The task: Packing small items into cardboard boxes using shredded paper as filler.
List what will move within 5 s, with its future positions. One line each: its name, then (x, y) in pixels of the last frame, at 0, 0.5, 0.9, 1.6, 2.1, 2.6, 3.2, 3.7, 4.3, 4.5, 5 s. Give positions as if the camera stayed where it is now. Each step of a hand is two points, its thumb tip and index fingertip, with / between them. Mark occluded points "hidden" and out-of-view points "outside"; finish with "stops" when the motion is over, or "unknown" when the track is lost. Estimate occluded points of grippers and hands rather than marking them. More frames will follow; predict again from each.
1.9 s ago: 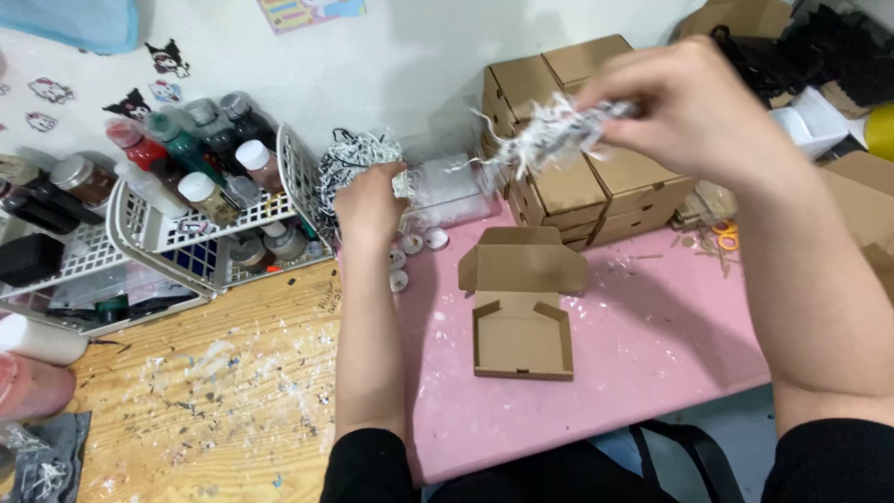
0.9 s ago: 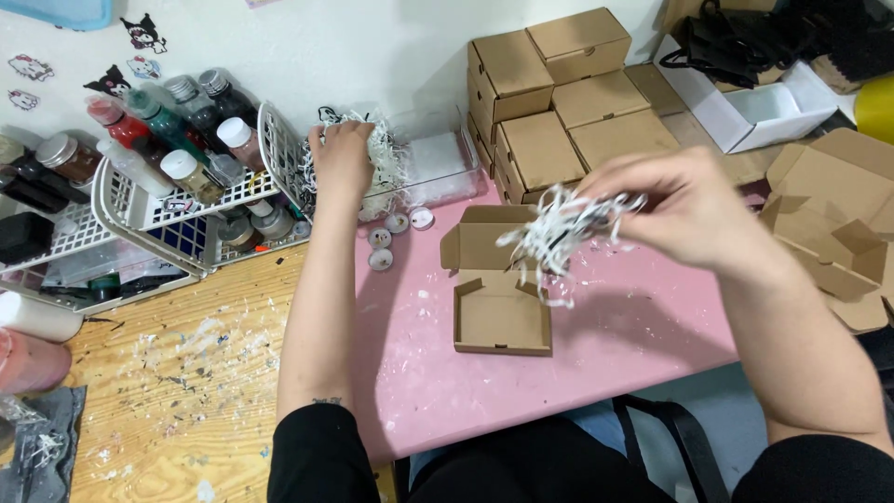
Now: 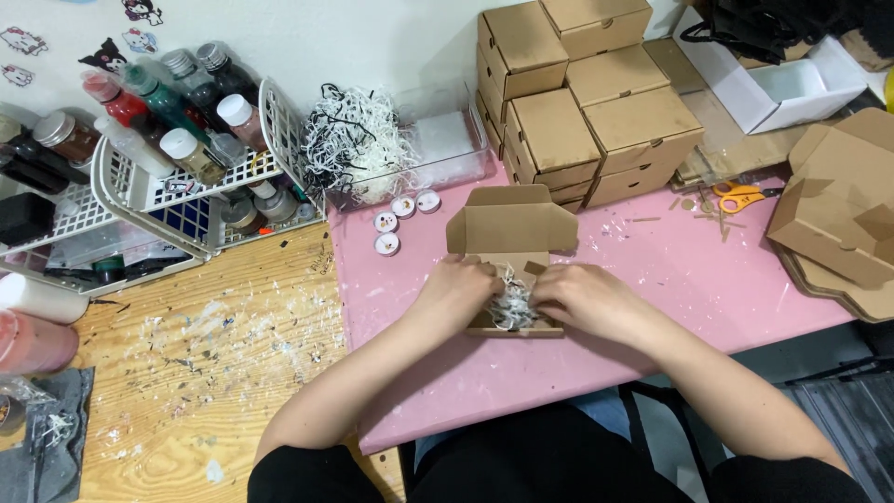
clump of shredded paper: (513, 302) (516, 305) (532, 300) stops
stack of clear plastic bags: hidden hidden hidden hidden (792, 60) (808, 59) (802, 62) (798, 64) outside (762, 45) (733, 89)
left hand: (485, 295)/(491, 293) (493, 308)/(500, 287) (518, 311)/(522, 296) (523, 278)/(521, 264) (513, 260)/(522, 260) (515, 261)/(525, 262) stops
right hand: (537, 316)/(534, 305) (547, 313)/(544, 299) (564, 283)/(553, 262) (754, 103)/(793, 75) (784, 69)/(792, 67) (800, 61)/(815, 40) (743, 98)/(773, 75) (774, 72)/(783, 61) outside (731, 109)/(722, 90) (711, 147)/(702, 122)

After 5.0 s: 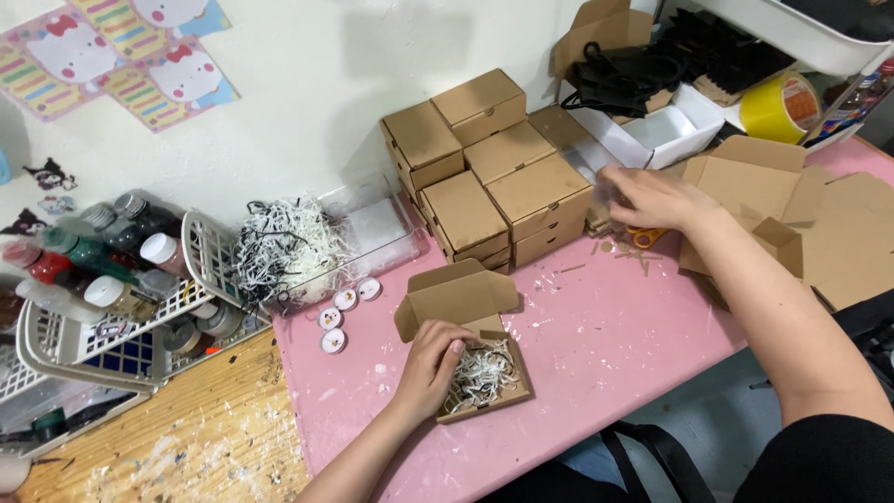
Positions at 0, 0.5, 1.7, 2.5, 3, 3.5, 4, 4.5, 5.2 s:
stack of clear plastic bags: (595, 170) (584, 191) stops
small clear plastic bag: hidden (610, 199) (450, 301) (442, 342) (424, 318) (396, 294) (308, 305) (320, 291) (389, 309)
round white pin badge: (369, 288) (369, 288) (369, 288) (369, 288) (371, 295) (373, 302) (375, 309) (398, 279) (430, 372)
left hand: (460, 342)/(472, 342) (408, 318)/(380, 304) (426, 298)/(429, 292) (436, 325)/(442, 320) (416, 309)/(406, 299) (390, 296)/(375, 298) (304, 306)/(285, 303) (320, 303)/(303, 303) (388, 312)/(383, 306)
right hand: (614, 202)/(601, 182) (610, 195)/(615, 190) (471, 307)/(476, 288) (459, 337)/(460, 314) (437, 322)/(432, 303) (407, 316)/(388, 247) (380, 333)/(389, 313) (397, 308)/(397, 285) (399, 294)/(387, 283)

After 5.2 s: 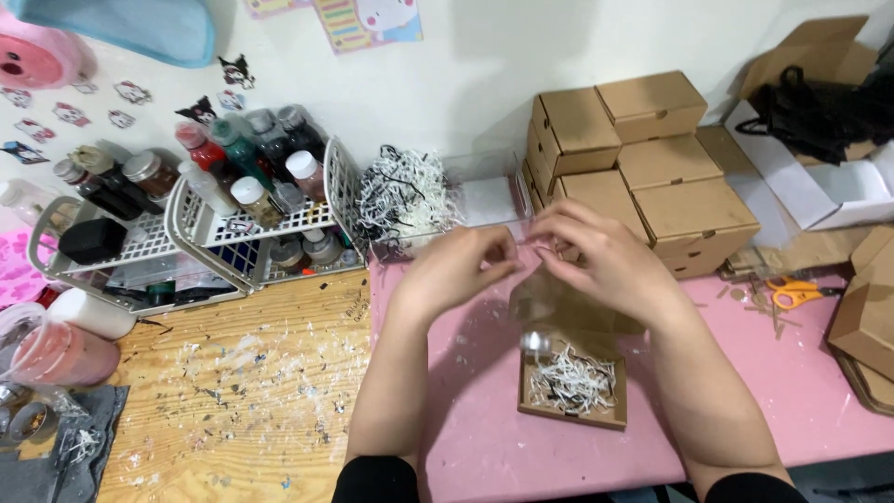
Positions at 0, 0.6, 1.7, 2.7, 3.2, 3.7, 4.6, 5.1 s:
small brown cardboard box: (574, 361) (574, 361) (574, 361) (574, 361) (574, 361) (574, 361) (585, 349) (591, 332)
clump of shredded paper: (573, 380) (573, 380) (573, 380) (573, 380) (573, 380) (573, 380) (573, 380) (585, 349)
small clear plastic bag: (521, 268) (510, 265) (578, 311) (568, 303) (575, 282) (599, 326) (584, 369) (589, 350)
round white pin badge: (535, 342) (579, 348) (585, 266) (567, 279) (575, 288) (614, 348) (587, 382) (593, 361)
left hand: (515, 271)/(509, 265) (510, 256)/(497, 244) (569, 320)/(569, 308) (576, 300)/(573, 284) (579, 261)/(569, 254) (574, 299)/(572, 253) (558, 416)/(515, 305) (567, 393)/(506, 283)
right hand: (541, 257)/(533, 242) (585, 338)/(592, 325) (598, 252)/(592, 237) (585, 263)/(575, 249) (601, 303)/(593, 265) (638, 355)/(620, 318) (626, 358)/(658, 307) (650, 337)/(678, 294)

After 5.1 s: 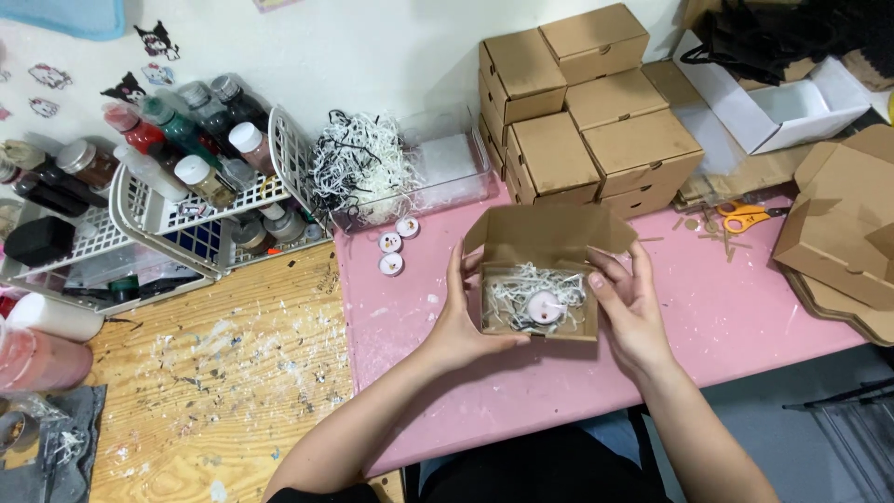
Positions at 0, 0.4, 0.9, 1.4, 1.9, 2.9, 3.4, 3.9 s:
small brown cardboard box: (539, 279) (528, 226) (523, 230) (527, 235) (515, 229) (654, 105) (606, 82) (606, 82)
clump of shredded paper: (528, 296) (518, 234) (507, 229) hidden hidden hidden hidden hidden
small clear plastic bag: (539, 298) (532, 229) (524, 235) hidden hidden hidden hidden hidden
round white pin badge: (543, 307) (535, 232) (527, 238) hidden hidden hidden hidden hidden
left hand: (522, 342)/(453, 241) (516, 263)/(442, 188) (509, 272)/(448, 191) (506, 267)/(463, 202) (481, 254)/(468, 208) (515, 243)/(504, 194) (521, 117)/(515, 80) (557, 162)/(554, 119)
right hand: (596, 277)/(623, 231) (601, 212)/(587, 178) (593, 226)/(569, 184) (592, 257)/(570, 205) (555, 245)/(551, 218) (657, 142)/(690, 102) (630, 104)/(632, 74) (692, 116)/(721, 70)

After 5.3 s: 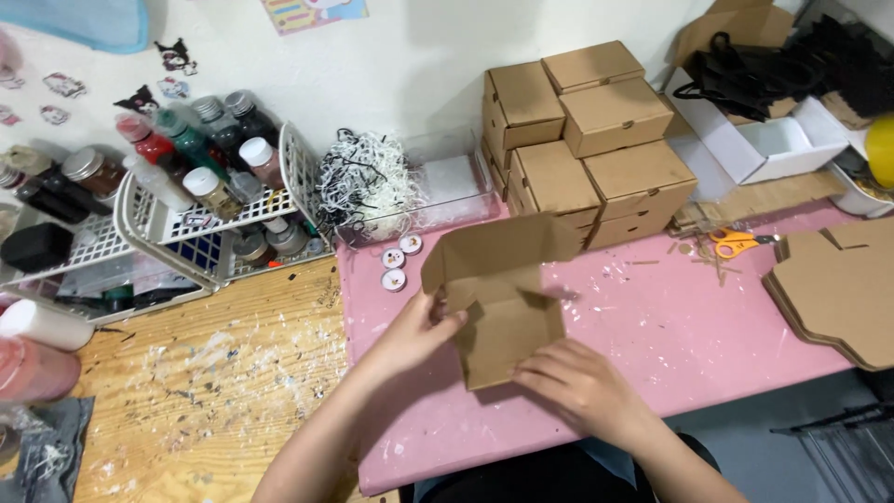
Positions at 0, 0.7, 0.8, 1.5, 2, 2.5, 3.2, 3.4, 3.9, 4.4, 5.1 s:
small brown cardboard box: (506, 319) (470, 273) stops
clump of shredded paper: hidden hidden hidden (375, 174) (378, 165) (414, 105) (483, 278) (486, 285) (472, 298) (495, 279) (495, 279)
left hand: (464, 317)/(463, 271) (422, 242)/(422, 233) (399, 218)/(395, 196) (390, 188)/(383, 168) (397, 182)/(380, 149) (384, 191)/(384, 185) (489, 295)/(495, 234) (483, 301)/(488, 287) (449, 305)/(466, 281) (440, 257)/(436, 253) (553, 245)/(539, 219)
right hand: (533, 390)/(519, 370) (480, 321)/(481, 297) (460, 280)/(461, 258) (395, 174)/(397, 167) (395, 184)/(392, 152) (450, 93)/(446, 86) (519, 270)/(505, 259) (515, 276)/(500, 261) (507, 304)/(493, 275) (521, 275)/(518, 260) (692, 200)/(695, 189)

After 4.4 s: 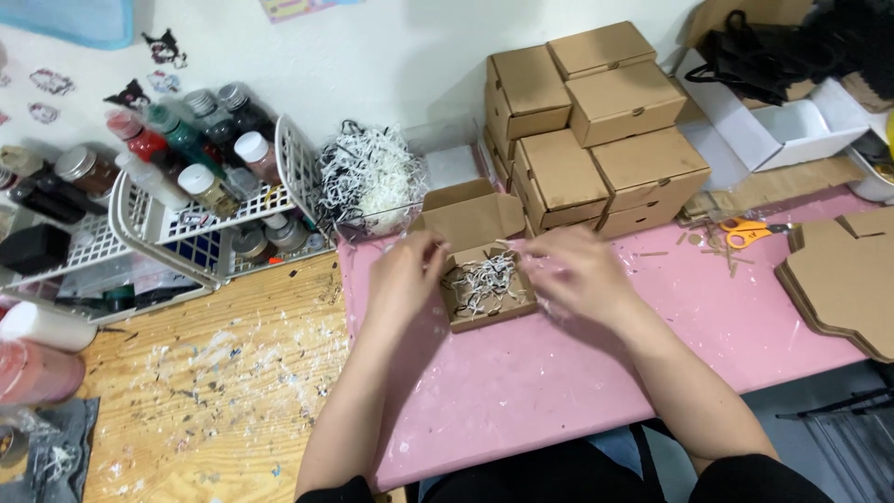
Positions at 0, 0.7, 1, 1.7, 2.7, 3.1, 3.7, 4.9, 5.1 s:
small clear plastic bag: hidden hidden (704, 187) (767, 182) (549, 284) (553, 286) (547, 284) (554, 305) (555, 323)
left hand: (445, 248)/(441, 243) (561, 234)/(545, 207) (570, 229)/(529, 183) (566, 212)/(564, 172) (515, 249)/(521, 241) (520, 264)/(522, 260) (521, 267)/(520, 262) (536, 299)/(530, 282) (535, 304)/(532, 294)
right hand: (528, 265)/(525, 249) (703, 185)/(706, 174) (714, 186)/(712, 168) (791, 148)/(799, 141) (552, 264)/(543, 260) (551, 273)/(559, 231) (555, 274)/(550, 255) (557, 298)/(554, 280) (522, 260)/(516, 233)

